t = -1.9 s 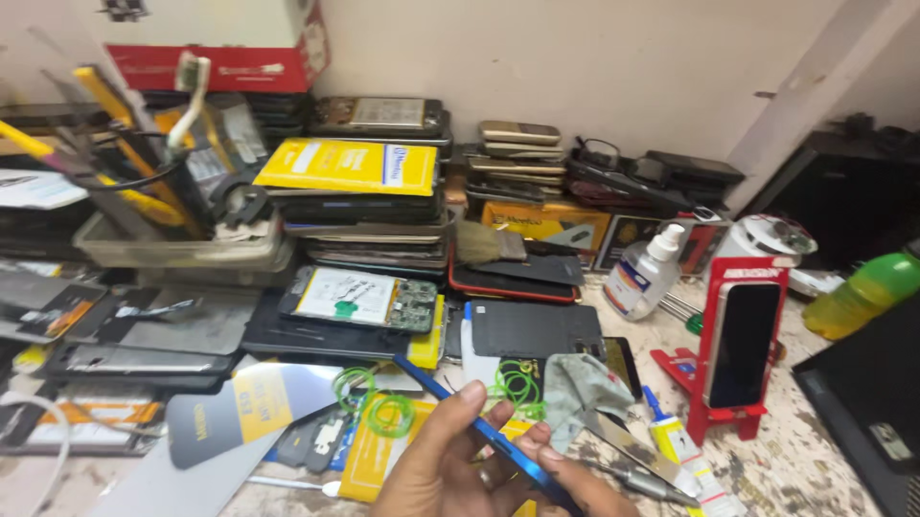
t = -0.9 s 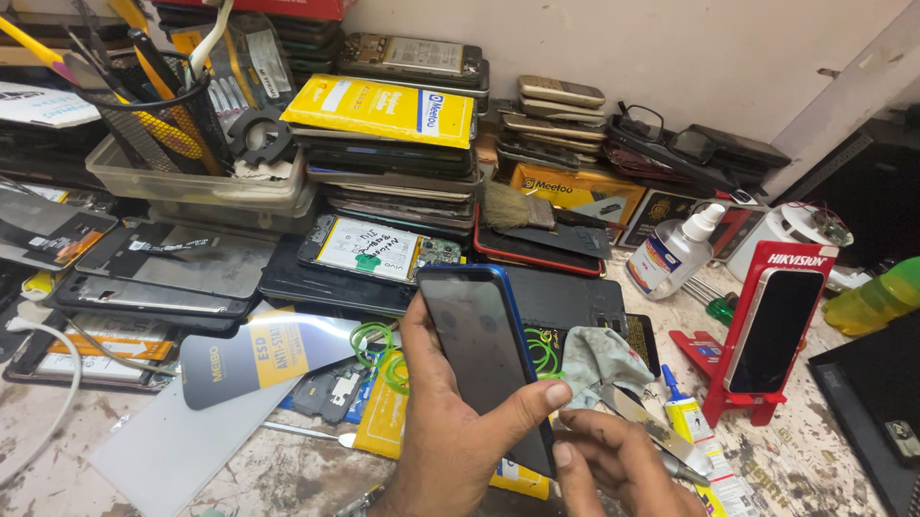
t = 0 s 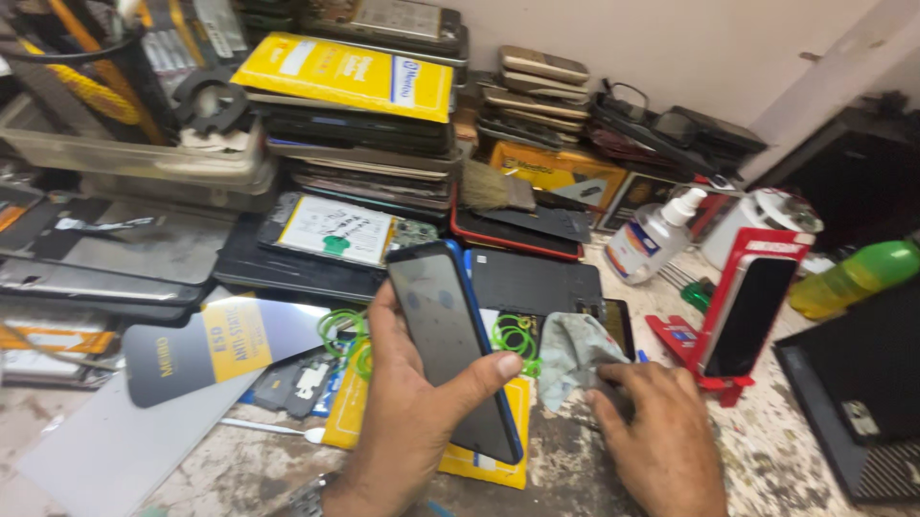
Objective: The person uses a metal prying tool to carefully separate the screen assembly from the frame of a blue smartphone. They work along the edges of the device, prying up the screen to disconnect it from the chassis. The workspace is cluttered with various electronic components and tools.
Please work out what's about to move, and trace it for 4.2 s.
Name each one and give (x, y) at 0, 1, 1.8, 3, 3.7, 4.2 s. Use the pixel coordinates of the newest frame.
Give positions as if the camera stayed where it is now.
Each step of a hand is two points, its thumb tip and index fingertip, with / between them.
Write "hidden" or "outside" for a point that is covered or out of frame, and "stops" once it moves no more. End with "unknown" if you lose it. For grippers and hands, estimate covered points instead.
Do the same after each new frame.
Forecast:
left hand: (507, 357)/(425, 270) (516, 371)/(433, 279) (506, 362)/(410, 291) (497, 368)/(416, 285) (514, 379)/(417, 296) (501, 372)/(415, 297)
right hand: (589, 395)/(602, 368) (552, 449)/(554, 439) (525, 422)/(532, 427) (569, 408)/(576, 394) (523, 421)/(530, 418) (532, 413)/(544, 407)

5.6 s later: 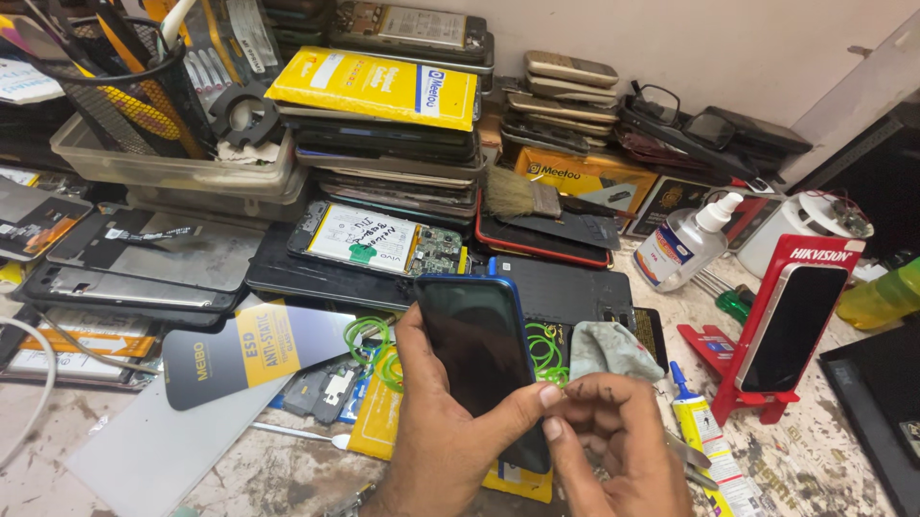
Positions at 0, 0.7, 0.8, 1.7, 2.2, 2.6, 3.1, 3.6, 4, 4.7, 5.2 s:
blue smartphone: (482, 366) (543, 376) (548, 375) (591, 399) (519, 373) (508, 371) (493, 370) (479, 368) (480, 405) (470, 418) (497, 448)
flat metal prying tool: (681, 451) hidden hidden (674, 461) (617, 401) hidden hidden hidden (624, 398) (640, 413) (687, 425)
left hand: (544, 392)/(461, 302) (566, 435)/(497, 300) (575, 456)/(514, 307) (590, 465)/(543, 314) (489, 423)/(581, 352) unknown
right hand: (559, 425)/(582, 388) (610, 388)/(624, 322) (624, 377)/(623, 329) (706, 398)/(749, 371) (641, 390)/(671, 358) unknown

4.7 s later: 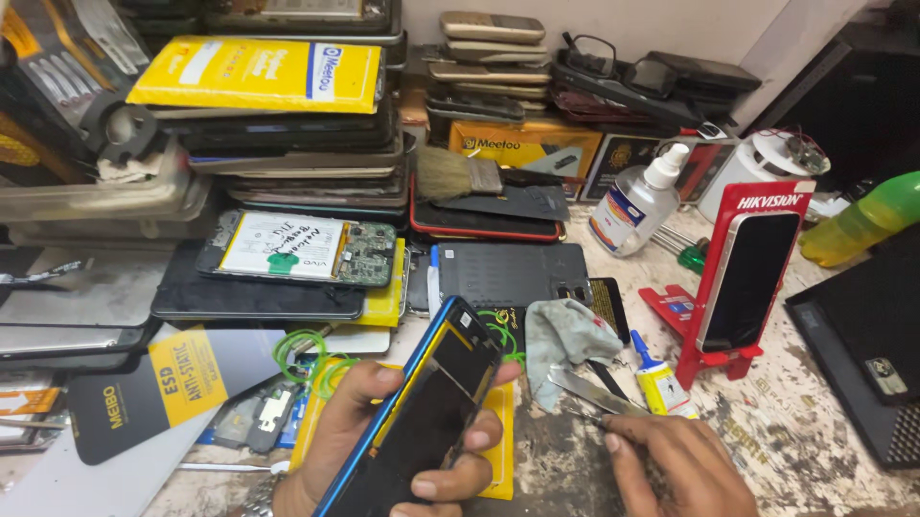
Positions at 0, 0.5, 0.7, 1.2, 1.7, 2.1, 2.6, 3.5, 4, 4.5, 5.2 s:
blue smartphone: (420, 419) (463, 440) (472, 446) (489, 456) (467, 450) (464, 447) (455, 441) (460, 453) (467, 458) (477, 459) (475, 458)
silver precision screwdriver: (633, 437) (633, 437) (633, 437) (633, 437) (633, 437) (627, 428) (620, 418) (590, 447) (577, 447) (582, 440) (598, 441)
left hand: (396, 376)/(515, 379) (450, 414)/(522, 424) (461, 428)/(524, 434) (482, 452)/(545, 448) (468, 416)/(537, 422) (457, 410)/(539, 423) (453, 394)/(539, 422) (449, 402)/(526, 388) (458, 414)/(528, 394) stops
right hand: (615, 438)/(618, 421) (525, 410)/(553, 382) (524, 410)/(548, 386) (536, 415)/(569, 423) (577, 460)/(593, 454) (598, 441)/(607, 428) (619, 436)/(632, 414) (586, 468)/(600, 443) (574, 468)/(584, 441) (578, 478)/(587, 446) (594, 443)/(614, 421)

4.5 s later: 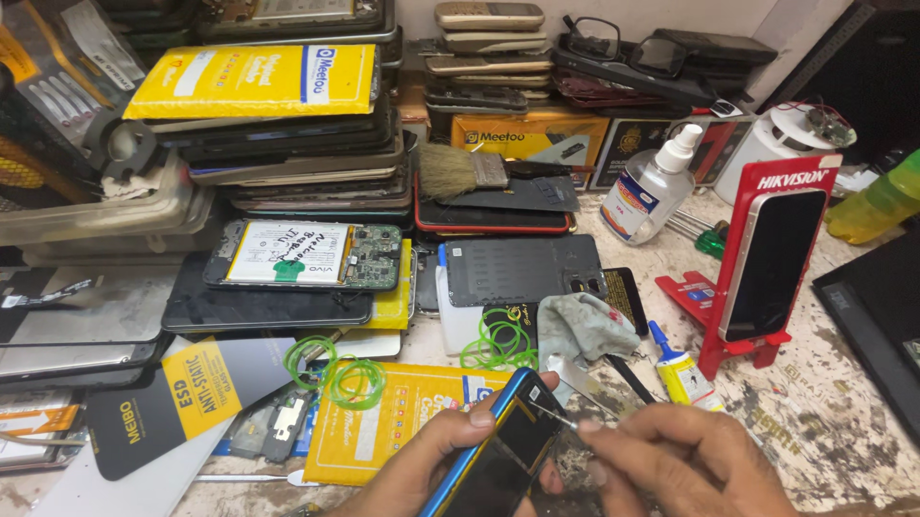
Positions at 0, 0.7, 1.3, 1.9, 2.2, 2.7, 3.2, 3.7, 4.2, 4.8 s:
blue smartphone: (496, 457) (493, 455) (494, 456) (489, 451) (481, 451) (479, 447) (473, 450) (471, 449) (474, 451) (478, 457)
silver precision screwdriver: (601, 439) (616, 441) (612, 440) (620, 437) (617, 435) (621, 428) (623, 436) (652, 462) (635, 449) (641, 440)
left hand: (480, 419)/(538, 393) (480, 413)/(543, 390) (479, 410)/(548, 398) (478, 397)/(548, 388) (478, 394)/(549, 400) (478, 397)/(550, 383) (473, 392)/(549, 401) (470, 380)/(557, 405) (466, 390)/(551, 414) (469, 398)/(547, 421)
right hand: (600, 472)/(608, 439) (615, 436)/(634, 413) (610, 450)/(629, 436) (608, 445)/(626, 426) (609, 435)/(625, 413) (611, 420)/(646, 376) (607, 433)/(623, 419) (637, 453)/(656, 441) (615, 446)/(630, 432) (621, 432)/(636, 409)

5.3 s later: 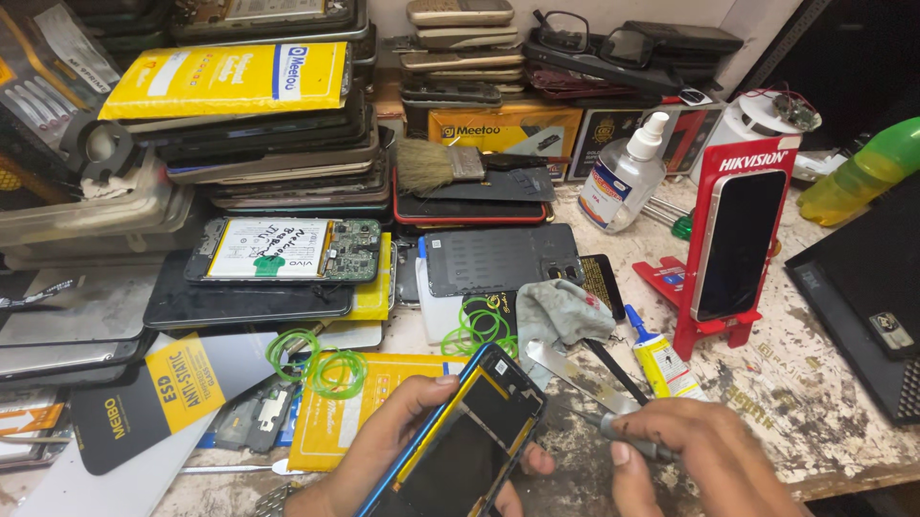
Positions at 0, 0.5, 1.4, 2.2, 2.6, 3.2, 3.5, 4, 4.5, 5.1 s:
blue smartphone: (457, 442) (477, 452) (488, 453) (496, 459) (490, 456) (495, 458) (490, 458) (488, 457) stops
silver precision screwdriver: (632, 437) (624, 472) (605, 424) (600, 425) (590, 423) (602, 416) (611, 417) (627, 426) (567, 431) (579, 439)
left hand: (454, 386)/(532, 416) (480, 391)/(532, 420) (495, 400)/(552, 388) (497, 409)/(560, 398) (501, 403)/(564, 394) (503, 405)/(568, 391) (501, 401)/(567, 390) (499, 403)/(564, 391) (488, 394)/(543, 387) (484, 397)/(537, 393)
right hand: (618, 445)/(624, 428) (610, 472)/(620, 456) (592, 425)/(608, 412) (598, 422)/(613, 401) (591, 421)/(596, 385) (616, 415)/(626, 381) (619, 409)/(635, 382) (619, 428)/(647, 412) (557, 443)/(570, 437) (564, 456)/(580, 461)

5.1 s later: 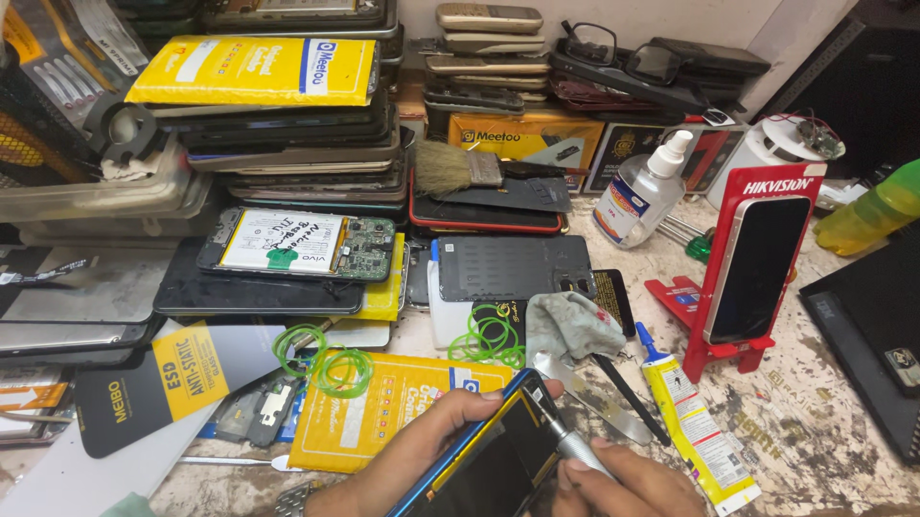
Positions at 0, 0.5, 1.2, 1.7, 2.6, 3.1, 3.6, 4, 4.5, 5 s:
blue smartphone: (483, 460) (488, 461) (494, 465) (492, 463) (492, 461) (504, 459) (505, 461) (494, 458) (482, 462) (460, 462)
silver precision screwdriver: (581, 452) (586, 438) (612, 428) (606, 426) (703, 415) (584, 454) (605, 446) (646, 469) (646, 444) (700, 451)
left hand: (488, 402)/(541, 402) (493, 408)/(551, 401) (503, 413)/(569, 408) (502, 411)/(569, 408) (497, 409)/(563, 406) (516, 425)/(557, 399) (511, 412)/(551, 419) (501, 406)/(566, 408) (492, 400)/(559, 407) (478, 389)/(558, 397)
right hand: (564, 468)/(581, 474) (582, 456)/(604, 448) (623, 428)/(636, 394) (616, 435)/(640, 396) (689, 406)/(688, 386) (548, 407)/(583, 390) (571, 407)/(608, 400) (628, 434)/(629, 427) (617, 426)/(617, 410) (743, 439)/(716, 424)

